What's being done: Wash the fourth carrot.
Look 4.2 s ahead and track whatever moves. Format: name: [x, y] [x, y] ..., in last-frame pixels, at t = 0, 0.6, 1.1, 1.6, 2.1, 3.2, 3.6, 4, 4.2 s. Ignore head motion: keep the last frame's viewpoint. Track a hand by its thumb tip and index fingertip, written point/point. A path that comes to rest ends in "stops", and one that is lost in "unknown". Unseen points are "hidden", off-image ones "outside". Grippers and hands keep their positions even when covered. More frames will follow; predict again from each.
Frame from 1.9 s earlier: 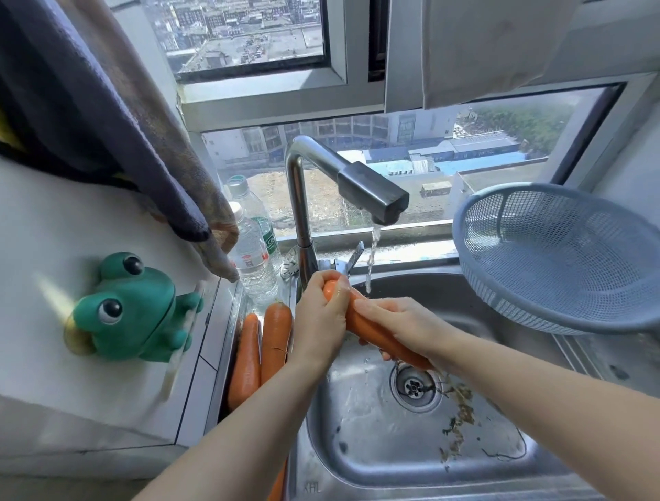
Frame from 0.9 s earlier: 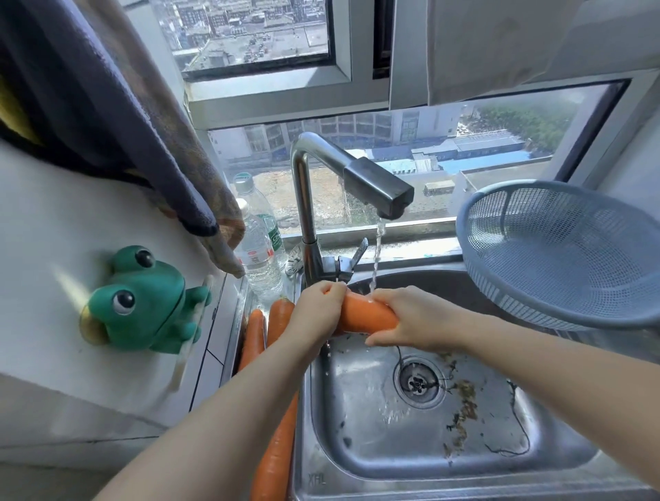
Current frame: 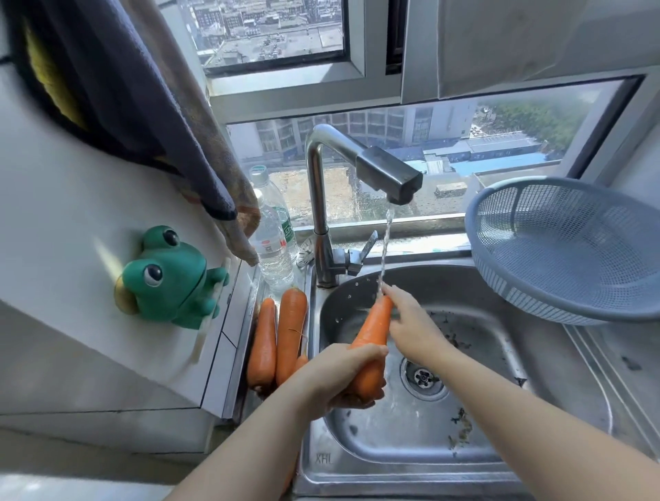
thick orange carrot: [372, 343] [377, 325] [357, 358] [346, 348] [337, 364] [394, 293] [401, 305] [415, 325] [415, 329]
left hand: [390, 350]/[382, 360] [360, 305]/[381, 335] [353, 331]/[353, 336] [351, 321]/[372, 369] [343, 338]/[363, 383] [363, 283]/[360, 290] [375, 274]/[387, 281] [381, 283]/[391, 284] [373, 279]/[398, 281]
right hand: [394, 320]/[378, 281] [360, 315]/[375, 280] [354, 298]/[354, 295] [361, 290]/[348, 289] [366, 291]/[355, 298] [409, 257]/[396, 277] [412, 311]/[414, 287] [407, 352]/[415, 348] [403, 352]/[401, 346]

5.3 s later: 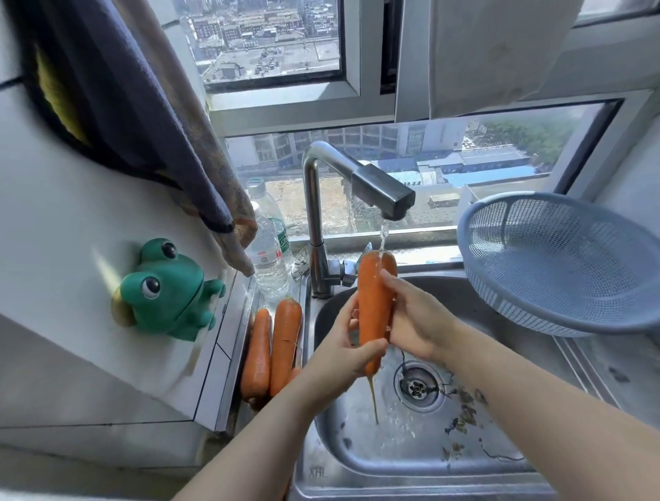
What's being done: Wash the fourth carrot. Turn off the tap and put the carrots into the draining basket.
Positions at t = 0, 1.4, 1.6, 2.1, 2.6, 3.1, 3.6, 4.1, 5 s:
thick orange carrot: [375, 308] [256, 349] [254, 345] [253, 342] [267, 327] [267, 327] [267, 327] [262, 349] [255, 342]
long orange carrot: [294, 376] [294, 376] [294, 376] [294, 376] [294, 376] [294, 376] [294, 376] [294, 376] [294, 392]
left hand: [392, 341]/[374, 287] [270, 368]/[247, 338] [275, 368]/[245, 342] [323, 345]/[322, 320] [355, 305]/[365, 301] [319, 306]/[328, 298] [322, 309]/[327, 300] [289, 372]/[249, 340] [261, 365]/[258, 324]
right hand: [373, 275]/[354, 287] [273, 349]/[273, 329] [273, 352]/[268, 331] [353, 307]/[343, 320] [381, 230]/[368, 239] [388, 205]/[360, 235] [392, 238]/[376, 255] [324, 380]/[323, 384] [317, 339]/[317, 345]

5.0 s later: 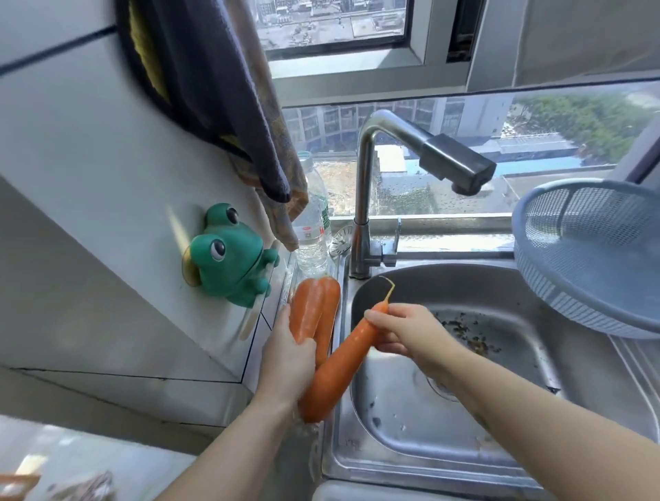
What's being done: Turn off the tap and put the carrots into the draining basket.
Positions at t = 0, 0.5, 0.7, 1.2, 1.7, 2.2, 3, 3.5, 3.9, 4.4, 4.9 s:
thick orange carrot: [305, 313] [485, 284] [587, 230] [654, 201] [619, 262] [615, 251] [598, 264] stops
long orange carrot: [341, 365] [526, 310] [611, 269] outside [632, 218] [640, 232] [655, 259] stops
small tapered orange carrot: [299, 337] [299, 337] [299, 337] [299, 337] [299, 337] [299, 337] [300, 304] [300, 308] [306, 308] [343, 309] [540, 251]
orange carrot with green stub: [328, 315] [328, 315] [328, 315] [328, 315] [328, 315] [328, 315] [328, 315] [326, 321] [338, 321] [426, 308] [563, 273]
left hand: [306, 336]/[304, 296] [473, 324]/[466, 275] [571, 275]/[549, 222] [587, 228]/[558, 191] [567, 256]/[538, 225] [557, 256]/[531, 228] [317, 341]/[315, 310] [312, 334]/[307, 301] [312, 343]/[311, 300] [352, 321]/[332, 289] [555, 261]/[531, 213]
right hand: [363, 316]/[363, 322] [539, 248]/[525, 261] [625, 197]/[594, 214] [625, 173]/outside [603, 247]/[630, 205] [602, 263]/[611, 215] [331, 328]/[346, 315] [310, 316]/[331, 312] [331, 315]/[333, 319] [408, 320]/[415, 294] [530, 295]/[535, 262]

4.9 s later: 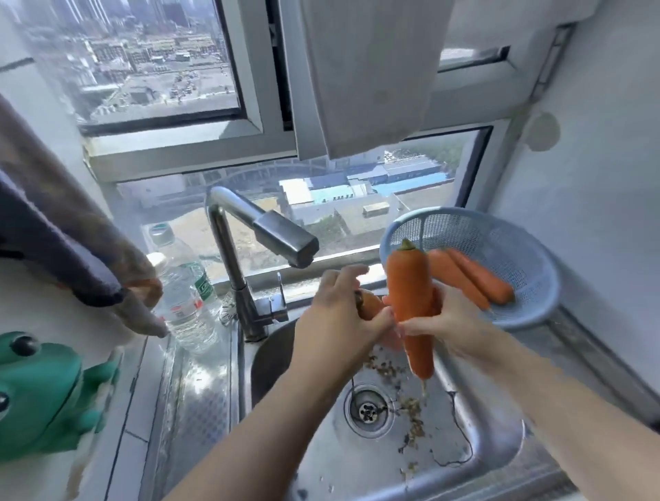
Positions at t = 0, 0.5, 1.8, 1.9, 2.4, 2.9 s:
small tapered orange carrot: [373, 308] [454, 218] hidden hidden hidden hidden
orange carrot with green stub: [412, 308] [488, 209] [459, 262] [459, 263] [473, 253] [472, 249]
left hand: [398, 304]/[374, 261] [464, 166]/[453, 181] [417, 267]/[402, 256] [415, 267]/[401, 255] [413, 272]/[401, 257] [416, 273]/[401, 257]
right hand: [393, 332]/[391, 301] [454, 222]/[463, 189] [448, 276]/[469, 233] [449, 278]/[469, 236] [476, 258]/[483, 235] [454, 284]/[467, 234]

